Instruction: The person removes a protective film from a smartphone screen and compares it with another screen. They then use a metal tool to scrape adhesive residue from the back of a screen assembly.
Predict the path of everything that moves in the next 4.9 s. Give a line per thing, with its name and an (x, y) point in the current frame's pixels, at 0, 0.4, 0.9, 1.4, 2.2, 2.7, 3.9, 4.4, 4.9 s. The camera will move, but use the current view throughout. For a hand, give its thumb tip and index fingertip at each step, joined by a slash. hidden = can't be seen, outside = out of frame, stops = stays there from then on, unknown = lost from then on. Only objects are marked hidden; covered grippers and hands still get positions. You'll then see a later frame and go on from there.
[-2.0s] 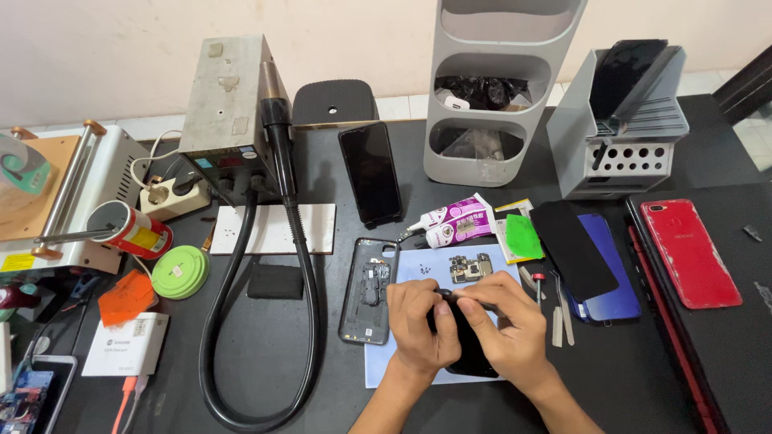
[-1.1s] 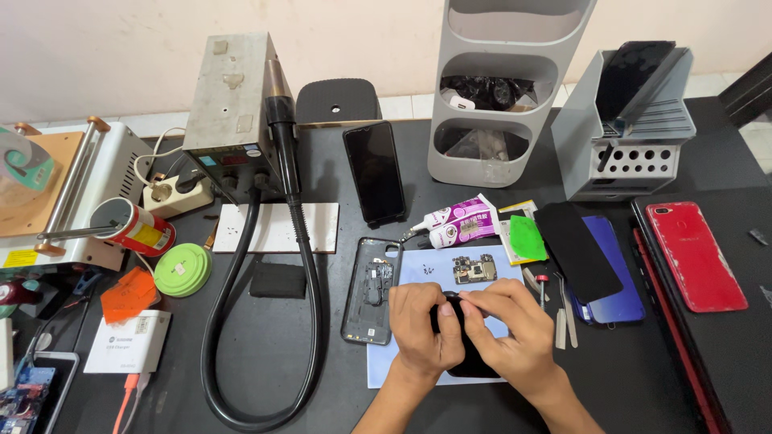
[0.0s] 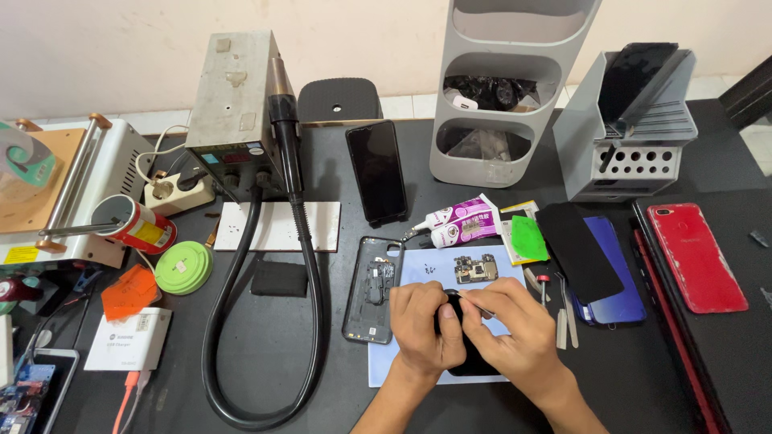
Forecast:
black smartphone screen assembly: (469, 344) (471, 342) (470, 344) (470, 346) (470, 350) (447, 328) (439, 308) stops
thin metal pry tool: (485, 310) (494, 305) (487, 302) (485, 312) (483, 319) (471, 322) (462, 327) (472, 326) (465, 314)
left hand: (448, 303)/(443, 293) (449, 307)/(442, 297) (449, 311)/(440, 302) (456, 320)/(440, 309) (454, 323)/(440, 310) (437, 311)/(425, 289) (434, 307)/(430, 287) (433, 313)/(429, 292) (432, 314)/(426, 294)
right hand: (464, 305)/(470, 293) (468, 303)/(466, 298) (470, 308)/(465, 301) (467, 315)/(461, 309) (464, 319)/(459, 313) (454, 312)/(467, 302) (446, 305)/(458, 305) (444, 311)/(458, 307) (445, 319)/(454, 307)

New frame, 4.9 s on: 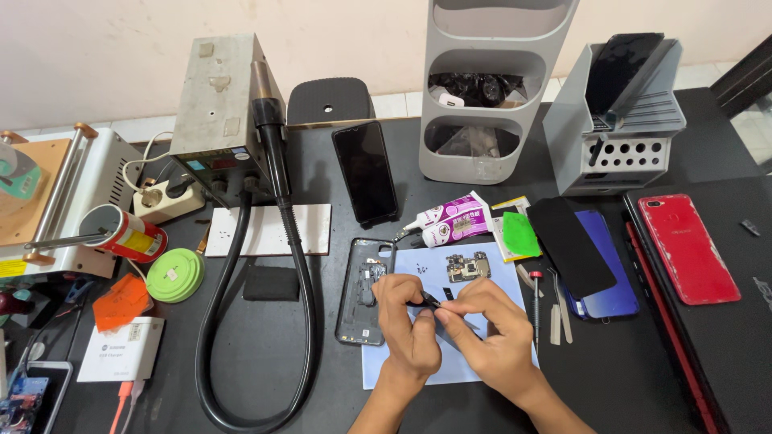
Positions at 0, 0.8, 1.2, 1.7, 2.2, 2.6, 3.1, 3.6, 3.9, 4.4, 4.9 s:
black smartphone screen assembly: (428, 306) (429, 309) (431, 306) (449, 303) (456, 307) (445, 300) (442, 302) stops
thin metal pry tool: (460, 312) (469, 321) (470, 317) (485, 300) (492, 285) (492, 291) (492, 300) stops
left hand: (427, 313)/(420, 294) (427, 316)/(417, 302) (434, 318)/(421, 306) (440, 304)/(431, 283) (445, 285)/(425, 270) (463, 291)/(430, 264) (454, 297)/(430, 272) stops
right hand: (440, 318)/(448, 306) (441, 318)/(449, 308) (445, 314)/(452, 305) (464, 294)/(471, 288) (475, 280)/(480, 272) (472, 289)/(479, 281) (473, 295)/(482, 285) (473, 298)/(484, 287) (473, 297)/(484, 288) (471, 296)/(481, 285) (474, 303)/(476, 288)

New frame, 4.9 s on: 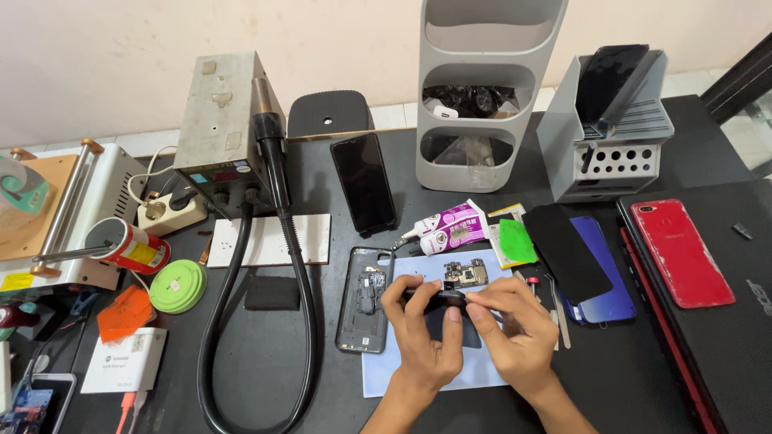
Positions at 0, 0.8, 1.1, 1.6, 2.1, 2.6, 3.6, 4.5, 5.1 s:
black smartphone screen assembly: (442, 313) (441, 297) (445, 297) (442, 305) (446, 312) (442, 295) (440, 301) (442, 306) (437, 302)
thin metal pry tool: (487, 310) (492, 307) (491, 305) (489, 303) (488, 300) (494, 291) hidden (498, 302) (498, 302)
black screen protector film with gold lettering: (569, 253) (569, 253) (569, 253) (569, 253) (569, 253) (569, 253) (569, 253) (562, 248) (541, 242)
left hand: (453, 309)/(433, 282) (454, 300)/(442, 296) (472, 313)/(444, 297) (472, 313)/(439, 303) (469, 310)/(432, 309) (459, 294)/(415, 285) (437, 281)/(394, 273) (438, 279)/(399, 269) (448, 293)/(406, 289)
right hand: (473, 310)/(474, 294) (472, 309)/(474, 295) (469, 312)/(472, 299) (464, 318)/(466, 307) (486, 302)/(485, 291) (476, 290)/(473, 277) (548, 254)/(547, 245) (557, 275)/(598, 241) (501, 281)/(502, 270)

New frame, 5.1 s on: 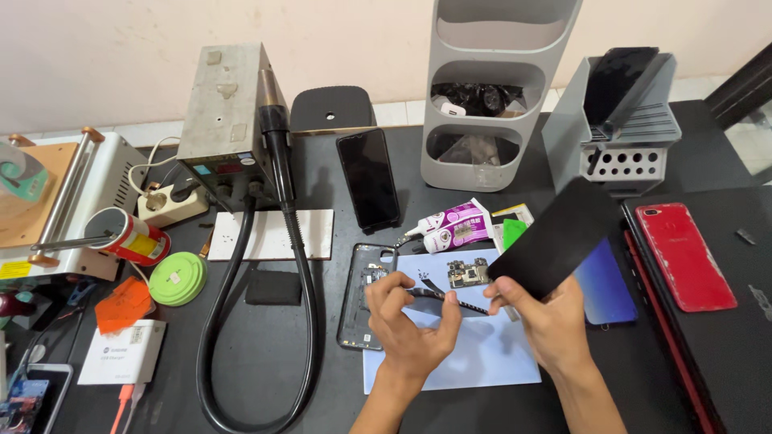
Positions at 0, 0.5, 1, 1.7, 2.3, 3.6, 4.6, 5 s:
black screen protector film with gold lettering: (555, 241) (505, 352) (485, 378) (473, 378) (463, 377) (559, 320) (563, 350) (567, 333)
left hand: (450, 292)/(409, 287) (449, 304)/(417, 310) (460, 306)/(417, 306) (452, 306)/(418, 306) (447, 303)/(417, 303) (467, 304)/(416, 299) (473, 310)/(432, 308) (473, 310)/(434, 308)
right hand: (504, 281)/(504, 270) (457, 318)/(474, 307) (449, 340)/(460, 312) (446, 341)/(451, 312) (440, 341)/(446, 313) (463, 308)/(469, 297) (477, 311)/(480, 296) (479, 311)/(482, 296)

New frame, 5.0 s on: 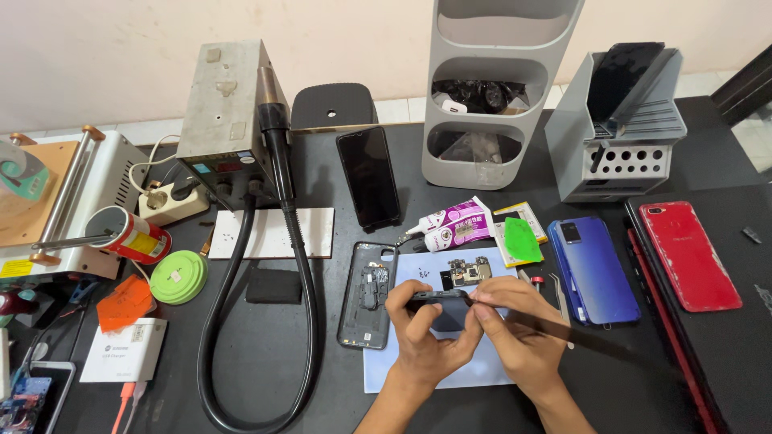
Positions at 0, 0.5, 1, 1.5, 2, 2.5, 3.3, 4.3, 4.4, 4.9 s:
black smartphone screen assembly: (444, 310) (447, 309) (446, 308) (448, 312) (441, 302) stops
black screen protector film with gold lettering: (567, 336) (578, 346) (561, 346) (542, 375) (526, 378) (540, 378) (525, 371) (483, 375) (485, 375) (551, 319)
left hand: (474, 309)/(435, 307) (478, 308)/(438, 306) (477, 307)/(439, 305) (476, 313)/(439, 305) (471, 313)/(438, 306) (472, 312)/(443, 308) (459, 300)/(423, 284) (469, 305)/(428, 291) stops
right hand: (480, 310)/(483, 295) (482, 306)/(486, 294) (481, 304)/(484, 291) (473, 308)/(479, 295) (464, 339)/(462, 315) (465, 334)/(464, 311) (459, 315)/(470, 301) (454, 325)/(466, 299) (452, 326)/(465, 298) (459, 315)/(462, 299)

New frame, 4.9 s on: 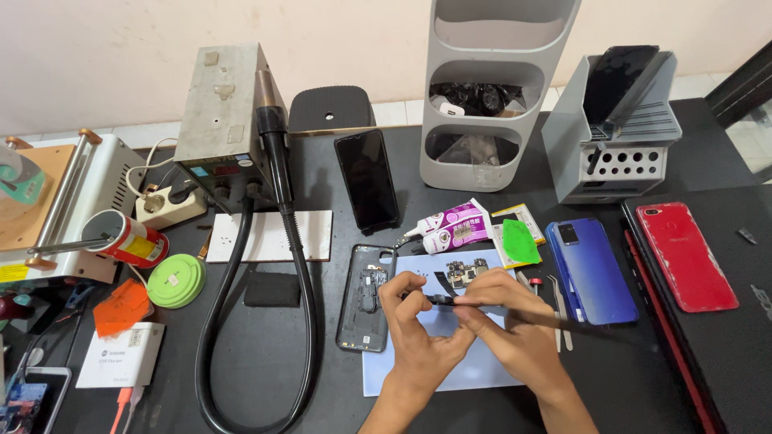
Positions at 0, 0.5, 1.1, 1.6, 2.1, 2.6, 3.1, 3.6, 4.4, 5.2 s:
black smartphone screen assembly: (439, 300) (432, 294) (444, 293) (436, 304) (438, 311) (438, 310) (437, 312) (436, 313) (443, 316) (447, 324)
black screen protector film with gold lettering: (549, 321) (536, 348) (532, 220) (515, 230) (514, 229) (514, 224) (507, 226) (501, 239) (494, 235) (478, 257)
left hand: (469, 307)/(426, 295) (462, 301)/(413, 293) (443, 273)/(451, 264) (405, 254)/(461, 268) (403, 256)/(469, 275) (403, 266)/(465, 281) (398, 270)/(466, 282) (403, 271)/(462, 283) (415, 269)/(466, 274) (423, 276)/(477, 295)
right hand: (457, 317)/(460, 301) (459, 306)/(466, 290) (482, 251)/(479, 257) (473, 258)/(469, 267) (474, 262)/(474, 265) (483, 266)/(477, 270) (480, 271)/(473, 271) (476, 278)/(472, 274) (496, 266)/(491, 260) (483, 278)/(480, 273)

